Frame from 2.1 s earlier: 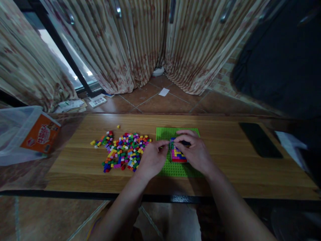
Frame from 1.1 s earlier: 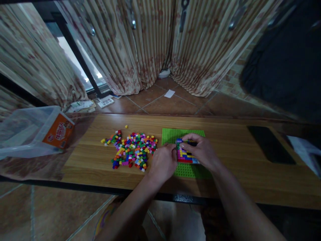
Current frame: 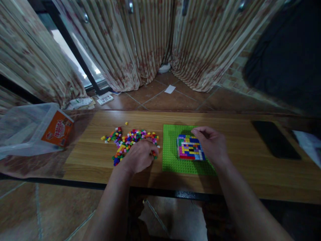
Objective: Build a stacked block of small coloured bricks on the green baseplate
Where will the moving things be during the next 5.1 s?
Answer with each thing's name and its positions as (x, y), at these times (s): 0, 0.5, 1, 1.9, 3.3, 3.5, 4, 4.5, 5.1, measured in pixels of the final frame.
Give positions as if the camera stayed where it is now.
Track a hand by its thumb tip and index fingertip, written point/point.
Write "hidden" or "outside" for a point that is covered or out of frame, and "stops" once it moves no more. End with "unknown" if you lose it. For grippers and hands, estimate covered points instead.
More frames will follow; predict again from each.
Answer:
small green brick: hidden (167, 141) (179, 138) (191, 135) (184, 138) (184, 138) hidden hidden hidden
small red brick: hidden hidden (176, 138) hidden hidden hidden (173, 141) (177, 141) (187, 139)
left hand: (149, 156)/(158, 159) (165, 144)/(169, 144) (177, 141)/(178, 139) (170, 140)/(174, 138) (171, 143)/(176, 142) (171, 143)/(176, 140) (172, 143)/(175, 136) (176, 143)/(180, 138) (176, 143)/(179, 140)
right hand: (193, 131)/(192, 132) (183, 138)/(180, 136) (179, 140)/(175, 140) (193, 134)/(190, 134) (188, 137)/(185, 139) (188, 137)/(185, 140) (189, 137)/(185, 138) (180, 144)/(175, 142) (189, 140)/(185, 140)

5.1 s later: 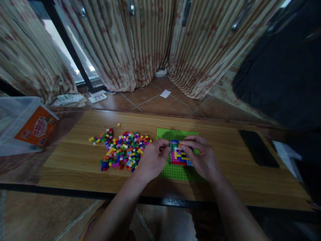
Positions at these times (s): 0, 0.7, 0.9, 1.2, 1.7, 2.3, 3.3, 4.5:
left hand: (169, 149)/(172, 146) (170, 153)/(174, 149) (171, 153)/(175, 150) (161, 148)/(165, 144) (142, 148)/(150, 147) (148, 149)/(151, 151) (172, 147)/(174, 140) (170, 152)/(174, 142)
right hand: (182, 146)/(178, 145) (177, 145)/(180, 146) (177, 145)/(180, 148) (179, 144)/(181, 146) (187, 137)/(187, 141) (186, 138)/(186, 142) (184, 144)/(181, 145) (179, 143)/(180, 139)

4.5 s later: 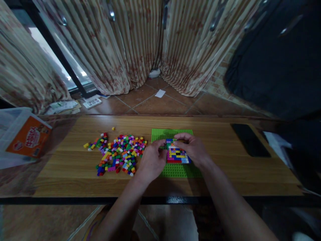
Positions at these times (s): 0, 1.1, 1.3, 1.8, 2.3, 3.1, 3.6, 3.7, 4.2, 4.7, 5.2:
left hand: (165, 151)/(168, 141) (147, 153)/(151, 156) (159, 148)/(163, 150) (173, 146)/(177, 146) (172, 145)/(175, 144) (163, 143)/(168, 140) (147, 145)/(153, 143) (142, 147)/(148, 146) (139, 157)/(146, 158) (152, 149)/(157, 149) (175, 144)/(179, 143)
right hand: (172, 142)/(174, 138) (179, 135)/(179, 138) (179, 136)/(178, 138) (179, 137)/(178, 139) (176, 143)/(175, 139) (174, 141)/(174, 139) (174, 141)/(173, 140) (176, 139)/(174, 139) (180, 135)/(178, 138) stops

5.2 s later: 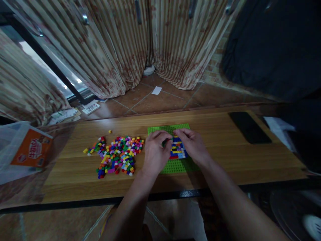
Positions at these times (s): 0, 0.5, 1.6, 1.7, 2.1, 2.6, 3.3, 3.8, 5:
small yellow brick: (142, 141) (142, 141) (142, 141) (142, 141) (142, 141) (142, 141) (147, 136) (165, 140) (172, 141)
left hand: (170, 140)/(173, 139) (169, 140)/(173, 138) (168, 142)/(171, 135) (168, 142)/(171, 135) (157, 140)/(159, 132) (139, 146)/(142, 142) (147, 140)/(147, 139) (165, 144)/(165, 140) (162, 141)/(162, 140)
right hand: (175, 131)/(173, 135) (174, 135)/(171, 134) (174, 137)/(170, 137) (173, 137)/(170, 137) (173, 137)/(170, 136) (173, 137)/(170, 137) (174, 135)/(171, 135) (167, 143)/(160, 140) (174, 141)/(170, 144)

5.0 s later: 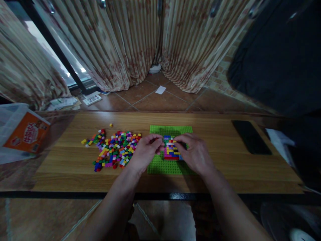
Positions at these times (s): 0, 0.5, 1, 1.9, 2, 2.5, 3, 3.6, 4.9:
right hand: (176, 142)/(172, 144) (178, 143)/(173, 145) (177, 142)/(174, 142) (175, 142)/(175, 144) (175, 142)/(175, 144) (175, 143)/(173, 144) (178, 137)/(179, 136) (174, 137)/(174, 137) (183, 136)/(180, 137)

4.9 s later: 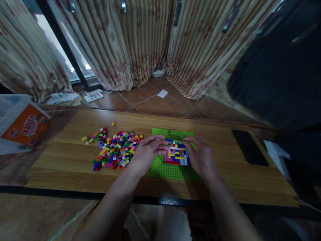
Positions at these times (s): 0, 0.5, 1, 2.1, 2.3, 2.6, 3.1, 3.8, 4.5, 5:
small orange brick: hidden hidden hidden (170, 142) (171, 142) (175, 141) (181, 144) (179, 145) (179, 143) hidden
left hand: (163, 140)/(166, 138) (163, 142)/(166, 139) (162, 143)/(165, 139) (169, 147)/(173, 139) (171, 147)/(175, 140) (169, 145)/(172, 141) (164, 142)/(165, 141) stops
right hand: (186, 141)/(182, 142) (181, 142)/(176, 143) (180, 140)/(176, 142) (172, 144)/(168, 143) (173, 144)/(169, 144) (178, 143)/(174, 141) (183, 144)/(181, 144) (180, 143)/(180, 146) (179, 141)/(179, 143) (180, 140)/(178, 142)

